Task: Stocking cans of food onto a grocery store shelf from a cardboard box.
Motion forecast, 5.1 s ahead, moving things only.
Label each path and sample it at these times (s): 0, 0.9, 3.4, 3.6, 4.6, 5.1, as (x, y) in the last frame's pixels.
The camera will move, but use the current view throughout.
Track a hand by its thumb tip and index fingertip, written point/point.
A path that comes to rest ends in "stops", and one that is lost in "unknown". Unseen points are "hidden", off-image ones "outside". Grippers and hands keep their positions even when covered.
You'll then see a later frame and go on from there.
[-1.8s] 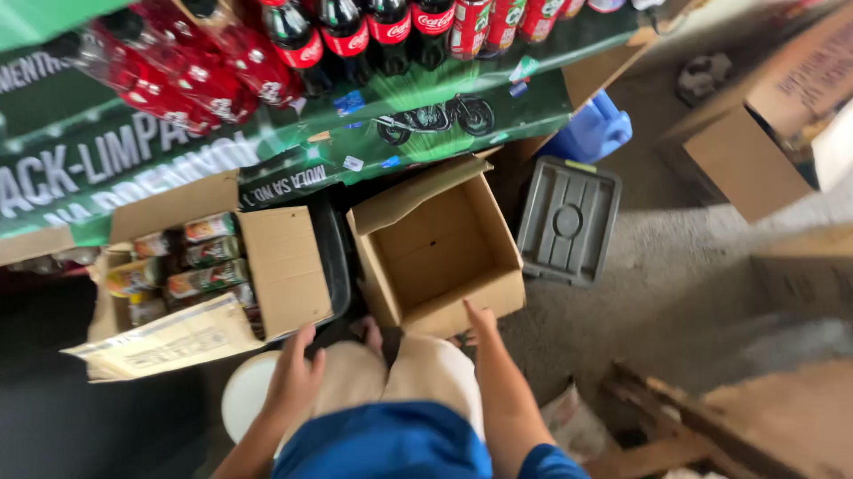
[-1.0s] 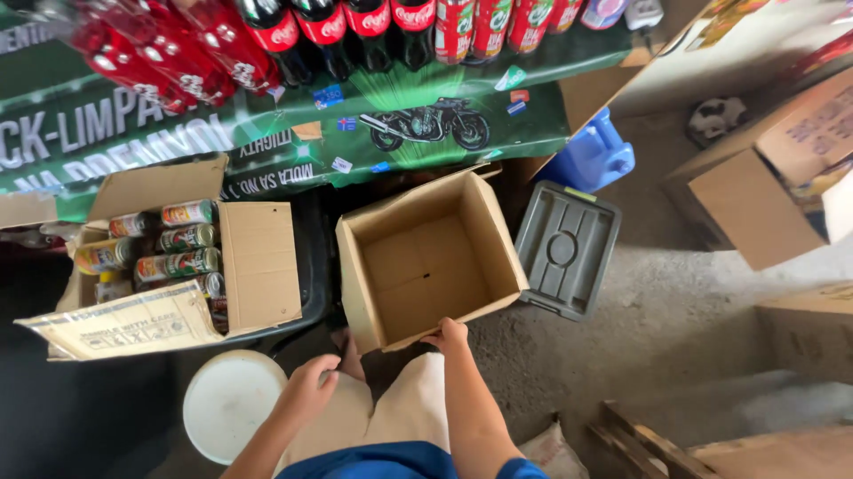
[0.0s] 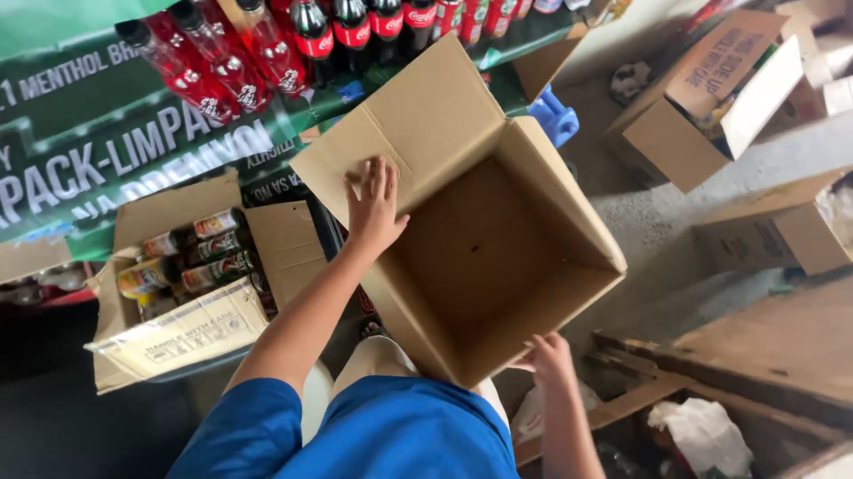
empty cardboard box: (482, 239) (552, 304) (571, 196) (552, 195) stops
left hand: (405, 219)/(389, 168) (450, 284)/(454, 262) (475, 286)/(447, 269) (455, 305)/(435, 276) (342, 264)/(320, 257) (288, 298)/(318, 257)
right hand: (527, 333)/(521, 327) (608, 369)/(604, 361) (618, 192)/(632, 171) (539, 206)/(546, 186) (337, 254)/(317, 253) (351, 243)/(338, 241)

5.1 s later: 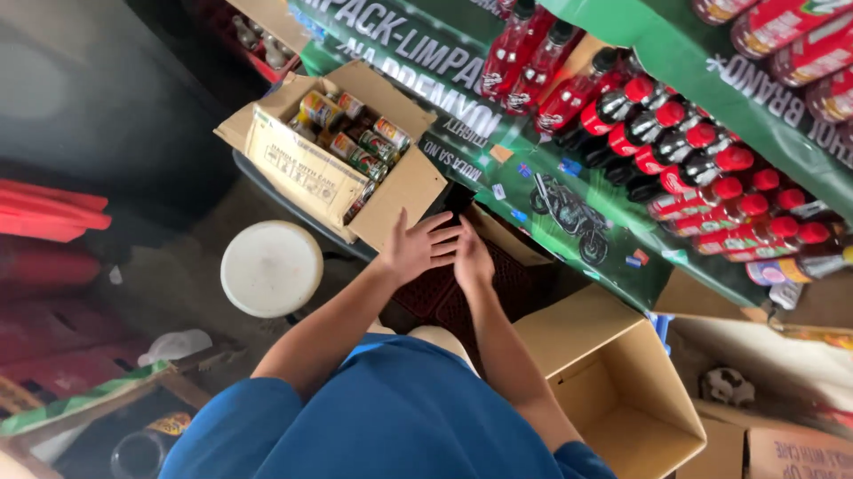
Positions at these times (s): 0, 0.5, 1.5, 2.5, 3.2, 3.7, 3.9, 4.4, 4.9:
left hand: (407, 213)/(448, 219) (354, 199)/(348, 172) (298, 191)/(297, 185) (306, 187)/(307, 175) (307, 184)/(308, 176) (290, 196)/(286, 191) (277, 221)/(275, 219) (283, 274)/(290, 248) (287, 269)/(289, 252)
right hand: (467, 239)/(459, 230) (491, 328)/(492, 332) (473, 330)/(472, 332) (485, 396)/(487, 400) (471, 354)/(471, 354) (465, 371)/(465, 373) (460, 375)/(461, 378) (457, 352)/(457, 352) (466, 390)/(467, 393)

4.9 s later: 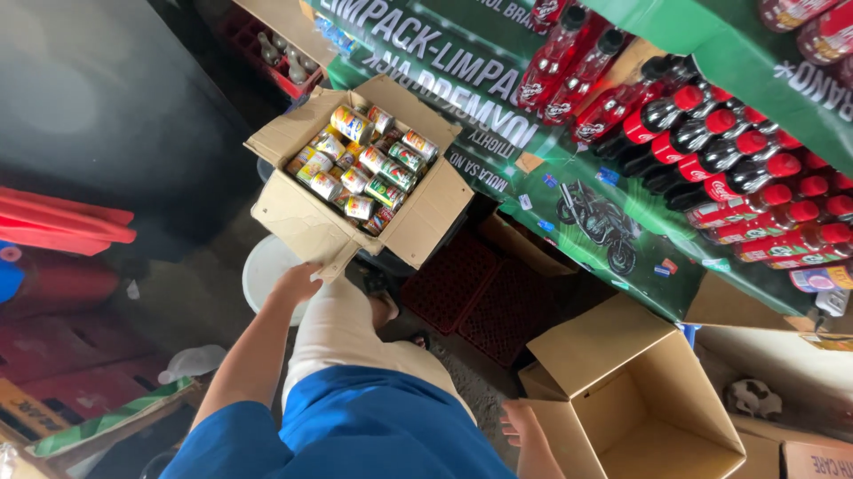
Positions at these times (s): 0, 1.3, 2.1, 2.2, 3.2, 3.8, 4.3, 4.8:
cardboard box of canned food: (360, 169) (362, 174) (371, 179) (373, 172) (368, 153) stops
white and orange can: (418, 145) (418, 145) (418, 145) (418, 145) (418, 145) (440, 132) (438, 129) (425, 136)
left hand: (321, 281)/(322, 263) (342, 271)/(338, 255) (356, 260)/(348, 251) (359, 259)/(348, 253) (424, 135)/(434, 123) (437, 138)/(443, 128) (439, 135)/(447, 124) (428, 138)/(436, 128)
right hand: (502, 401)/(503, 403) (505, 407)/(508, 412) (451, 312)/(455, 308) (450, 312)/(455, 309) (439, 280)/(450, 274) (434, 296)/(446, 294) (434, 291)/(445, 289) (439, 274)/(451, 270)

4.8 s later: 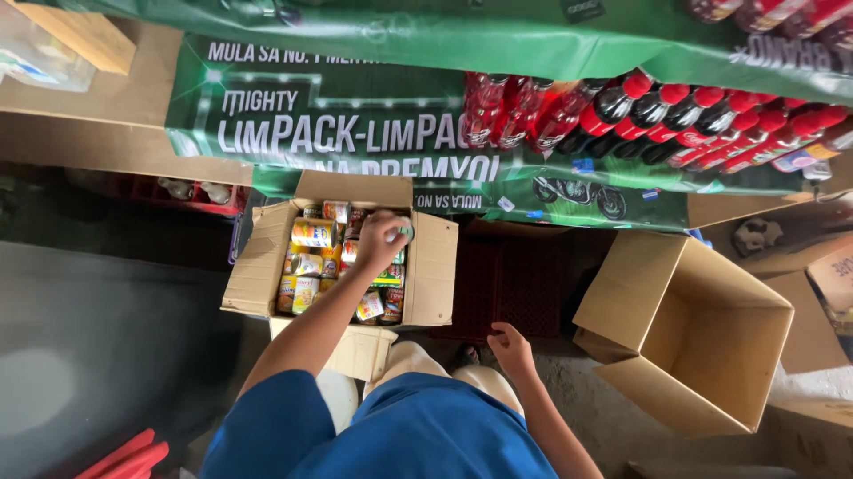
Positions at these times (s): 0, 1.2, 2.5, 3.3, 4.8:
white and orange can: (399, 232) (460, 292) (507, 333) (511, 303) (640, 77)
green Lucky can: (390, 236) (390, 236) (404, 221) (441, 274) (430, 299)
left hand: (405, 234)/(407, 222) (444, 281)/(448, 270) (399, 213)/(402, 209) (453, 289)/(439, 251) (445, 328)/(431, 274)
right hand: (488, 335)/(493, 323) (473, 292)/(464, 270) (515, 330)/(510, 308) (512, 308)/(514, 281) (618, 94)/(679, 21)

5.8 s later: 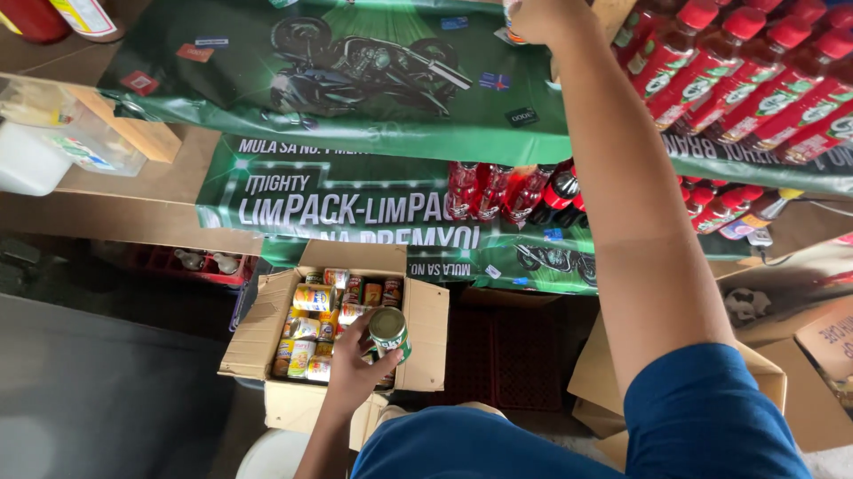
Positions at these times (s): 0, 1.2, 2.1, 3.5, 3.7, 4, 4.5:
white and orange can: (513, 19) hidden hidden hidden hidden hidden outside
green Lucky can: (388, 334) (385, 325) (386, 319) (388, 318) (389, 320) (398, 319) (430, 309)
left hand: (401, 351)/(385, 308) (397, 340)/(383, 301) (397, 334)/(382, 296) (401, 334)/(385, 295) (401, 336)/(387, 297) (408, 332)/(395, 294) (435, 326)/(425, 286)

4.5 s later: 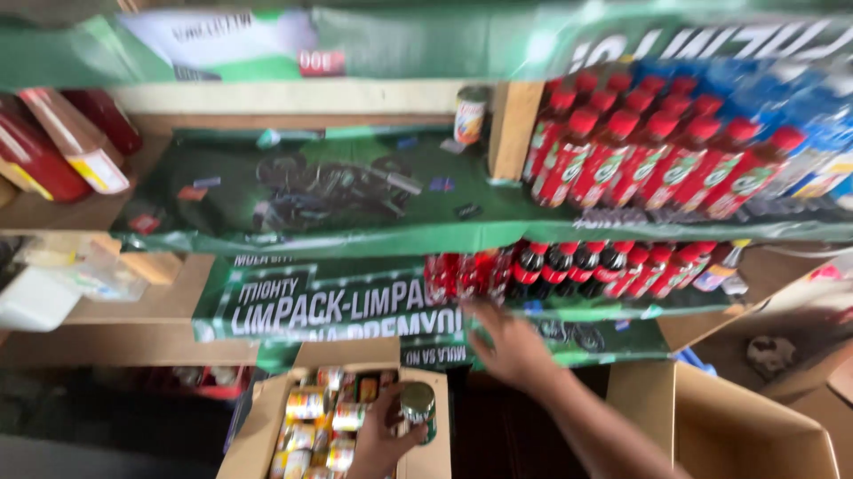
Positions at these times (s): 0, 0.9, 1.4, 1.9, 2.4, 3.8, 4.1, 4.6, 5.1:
green Lucky can: (417, 411) (477, 397) (472, 187) (468, 138) (470, 129) (473, 136) stops
left hand: (423, 429)/(410, 386) (486, 416)/(478, 371) (484, 198)/(466, 159) (481, 145)/(465, 114) (484, 135)/(466, 108) (485, 142)/(467, 117) stops
right hand: (469, 336)/(464, 308) (496, 408)/(491, 374) (516, 421)/(517, 384) (538, 426)/(541, 393) (533, 427)/(535, 396) (524, 437)/(520, 416) stops

